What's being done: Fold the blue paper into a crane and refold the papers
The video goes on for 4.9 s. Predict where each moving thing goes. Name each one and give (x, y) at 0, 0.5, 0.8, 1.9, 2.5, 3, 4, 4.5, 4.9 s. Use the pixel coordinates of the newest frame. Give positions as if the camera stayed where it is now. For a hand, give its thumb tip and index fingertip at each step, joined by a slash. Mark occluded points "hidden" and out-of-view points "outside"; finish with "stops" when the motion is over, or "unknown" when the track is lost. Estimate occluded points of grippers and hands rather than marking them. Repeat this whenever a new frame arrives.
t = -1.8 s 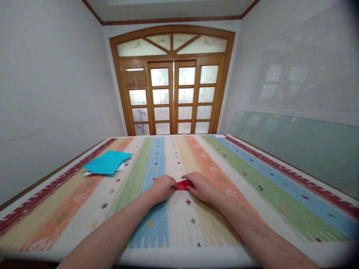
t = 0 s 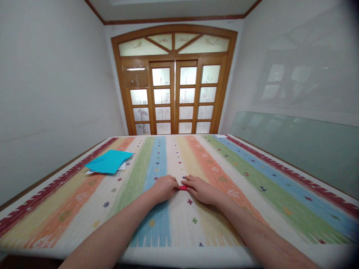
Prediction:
red folded paper airplane: (183, 188) (183, 188) (183, 188) (183, 184) (183, 185) (184, 182) (187, 190) (182, 183) (177, 174)
left hand: (178, 189)/(181, 191) (177, 190)/(179, 192) (177, 188)/(179, 189) (179, 186)/(177, 190) (179, 186)/(177, 189) (173, 178)/(172, 183) (181, 182)/(175, 194) (169, 167)/(166, 182) (161, 162)/(160, 174)
right hand: (187, 188)/(181, 185) (186, 188)/(186, 190) (187, 188)/(187, 189) (191, 183)/(189, 184) (188, 186)/(187, 189) (190, 183)/(191, 188) (184, 187)/(187, 194) (188, 183)/(195, 192) (192, 176)/(196, 186)

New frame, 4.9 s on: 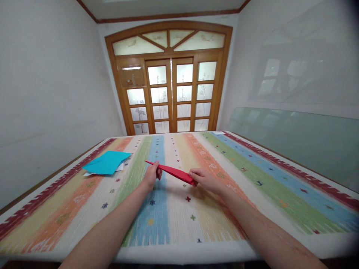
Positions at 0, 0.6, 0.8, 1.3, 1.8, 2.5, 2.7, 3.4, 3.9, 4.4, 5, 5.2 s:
red folded paper airplane: (174, 173) (172, 170) (172, 171) (176, 173) (176, 169) (179, 165) (178, 160) (221, 153) (219, 150) (217, 148) stops
left hand: (158, 162)/(158, 173) (157, 164)/(158, 173) (157, 164)/(158, 173) (160, 166)/(160, 176) (160, 162)/(164, 169) (164, 166)/(168, 172) (171, 175)/(171, 178) (174, 181)/(174, 172) (175, 182)/(175, 172) (175, 182)/(175, 172) (172, 179)/(171, 171) (172, 180)/(171, 171)
right hand: (189, 174)/(194, 183) (190, 173)/(190, 175) (190, 174)/(189, 175) (188, 177)/(183, 173) (191, 170)/(189, 172) (193, 169)/(190, 169) (193, 165)/(190, 166) (229, 156)/(229, 157) (227, 152)/(227, 153) (226, 151)/(230, 148) (203, 164)/(203, 155) (198, 168)/(198, 162)

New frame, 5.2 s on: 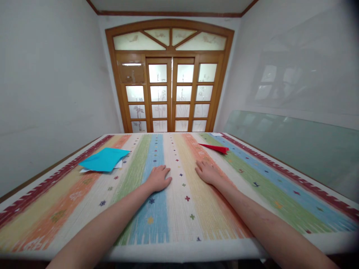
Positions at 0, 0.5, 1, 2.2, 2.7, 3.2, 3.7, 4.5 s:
blue paper sheet: (104, 159) (104, 159) (105, 160) (170, 165) (172, 172) (175, 176) stops
left hand: (171, 179)/(170, 170) (160, 177)/(159, 174) (131, 164)/(126, 164) (178, 191)/(185, 173) (156, 164)/(157, 163) (157, 165)/(153, 174) (159, 173)/(157, 175) (160, 173)/(160, 175)
right hand: (197, 168)/(197, 162) (198, 173)/(195, 167) (198, 172)/(194, 169) (196, 172)/(192, 169) (194, 172)/(190, 165) (196, 169)/(191, 166) (193, 170)/(195, 174) (194, 170)/(193, 168)

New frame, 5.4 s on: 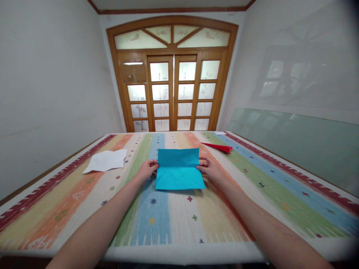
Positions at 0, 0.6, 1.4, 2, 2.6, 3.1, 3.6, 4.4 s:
blue paper sheet: (179, 169) (180, 176) (180, 182) stops
left hand: (161, 166)/(160, 165) (160, 167)/(160, 167) (174, 184)/(178, 174) (173, 189)/(174, 174) (163, 189)/(163, 171) (159, 189)/(159, 171) (161, 175)/(162, 171) (163, 175)/(163, 171)
right hand: (197, 167)/(197, 159) (199, 169)/(198, 169) (187, 182)/(181, 171) (186, 188)/(182, 173) (198, 192)/(191, 172) (205, 194)/(196, 172) (194, 177)/(192, 170) (195, 178)/(195, 174)

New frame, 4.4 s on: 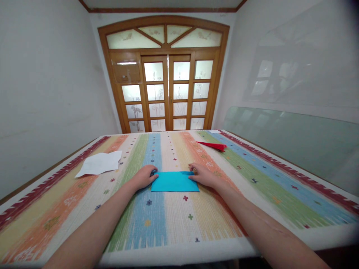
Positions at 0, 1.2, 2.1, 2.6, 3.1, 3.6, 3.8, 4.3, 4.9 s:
blue paper sheet: (174, 182) (168, 184) (166, 187) (164, 190) (168, 196) (169, 190) (170, 188) (166, 190) (167, 189)
left hand: (158, 176)/(158, 172) (163, 172)/(165, 164) (165, 175)/(166, 175) (163, 173)/(166, 174) (167, 177)/(168, 178) (166, 175)/(168, 174) (166, 176)/(166, 173) stops
right hand: (191, 177)/(191, 173) (182, 179)/(179, 171) (183, 174)/(181, 171) (185, 179)/(179, 176) (187, 178)/(180, 177) (184, 172)/(180, 169) (184, 170)/(182, 162) (187, 175)/(182, 174) (187, 176)/(182, 174)

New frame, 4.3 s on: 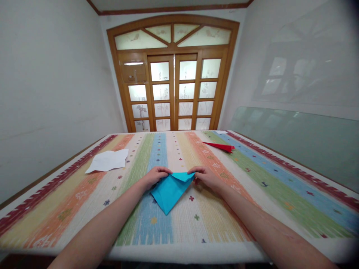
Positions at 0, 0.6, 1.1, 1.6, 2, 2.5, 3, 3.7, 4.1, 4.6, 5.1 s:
blue paper sheet: (172, 190) (172, 189) (176, 185) (174, 182) (177, 182) (181, 179) (180, 178) (181, 172) (182, 171) (180, 176) (180, 180)
left hand: (169, 175)/(172, 174) (171, 177)/(173, 174) (172, 178)/(173, 172) (169, 174)/(173, 171) (171, 173)/(174, 167) (173, 171)/(175, 166) (172, 167)/(171, 171) (173, 174)/(173, 173) (173, 175)/(172, 175) (172, 171)/(170, 173) (171, 169)/(170, 170)
right hand: (193, 176)/(188, 175) (193, 177)/(189, 174) (192, 167)/(192, 175) (192, 168)/(188, 166) (188, 181)/(183, 168) (189, 174)/(185, 172) (188, 177)/(188, 179) (189, 176)/(186, 170) (189, 176)/(186, 169) (189, 181)/(185, 179) (190, 184)/(184, 181)

